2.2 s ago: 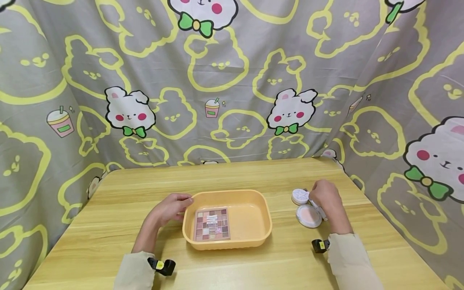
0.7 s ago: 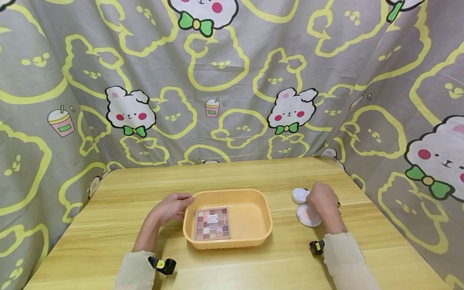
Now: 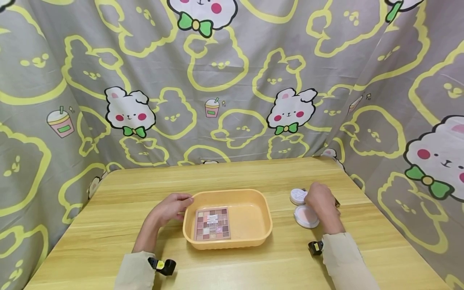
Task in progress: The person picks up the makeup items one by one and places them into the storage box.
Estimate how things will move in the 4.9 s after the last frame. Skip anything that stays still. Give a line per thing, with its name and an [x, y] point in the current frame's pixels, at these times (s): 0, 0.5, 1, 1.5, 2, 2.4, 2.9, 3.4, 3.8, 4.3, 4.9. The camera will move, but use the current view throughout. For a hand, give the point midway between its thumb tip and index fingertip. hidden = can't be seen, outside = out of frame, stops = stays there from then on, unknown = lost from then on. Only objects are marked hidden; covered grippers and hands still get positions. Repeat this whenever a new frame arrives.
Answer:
white makeup stick with brown tip: hidden hidden hidden [313, 202] [312, 197] [307, 193] [300, 191] [291, 191] [291, 191] [284, 193] [274, 197]
right hand: [314, 202] [313, 202] [312, 203] [314, 201] [315, 197] [308, 193] [300, 190] [292, 189] [291, 189] [284, 190] [273, 194]

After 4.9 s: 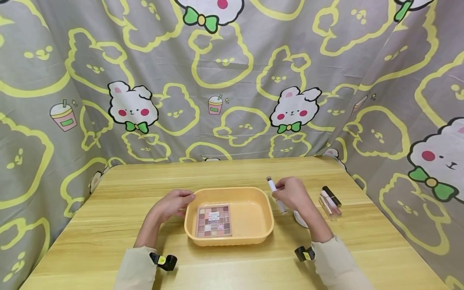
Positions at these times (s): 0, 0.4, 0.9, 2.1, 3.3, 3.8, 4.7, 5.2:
white makeup stick with brown tip: [276, 195] [271, 197] [269, 198] [250, 213] [242, 219] [240, 220] [235, 220] [235, 221]
right hand: [275, 192] [270, 194] [267, 194] [247, 212] [242, 220] [240, 221] stops

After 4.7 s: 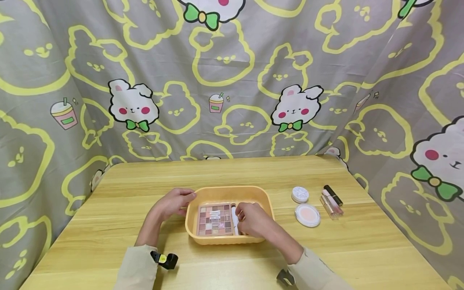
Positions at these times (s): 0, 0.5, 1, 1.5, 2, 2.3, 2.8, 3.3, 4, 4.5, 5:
right hand: [239, 223] [239, 223] [239, 218] [241, 213] [245, 206] [250, 202] [260, 192] [267, 186] [277, 180] [283, 178] [285, 178]

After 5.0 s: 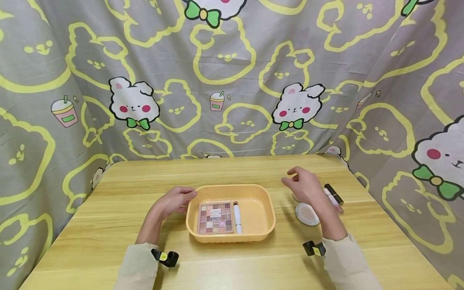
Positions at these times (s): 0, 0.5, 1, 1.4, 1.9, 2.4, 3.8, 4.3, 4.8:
right hand: [286, 176] [296, 175] [307, 175] [316, 177] [319, 182] [321, 185] [307, 186] [301, 190] [299, 191]

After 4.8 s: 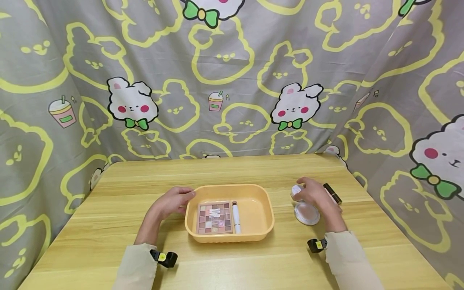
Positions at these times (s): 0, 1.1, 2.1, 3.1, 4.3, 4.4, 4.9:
small round white cosmetic jar: [299, 193] [298, 192] [298, 189] [296, 184] [293, 180] [293, 179] [291, 176]
right hand: [298, 191] [300, 194] [300, 189] [297, 184] [294, 180] [294, 179] [291, 176]

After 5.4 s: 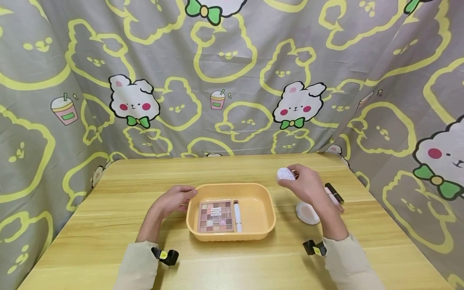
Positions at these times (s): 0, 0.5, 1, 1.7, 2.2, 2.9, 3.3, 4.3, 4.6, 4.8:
small round white cosmetic jar: [286, 176] [270, 182] [260, 193] [250, 210] [247, 216] [247, 220] [248, 221] stops
right hand: [285, 175] [269, 183] [258, 195] [249, 214] [246, 221] [247, 224] [246, 225] [247, 215] [246, 210] [248, 206]

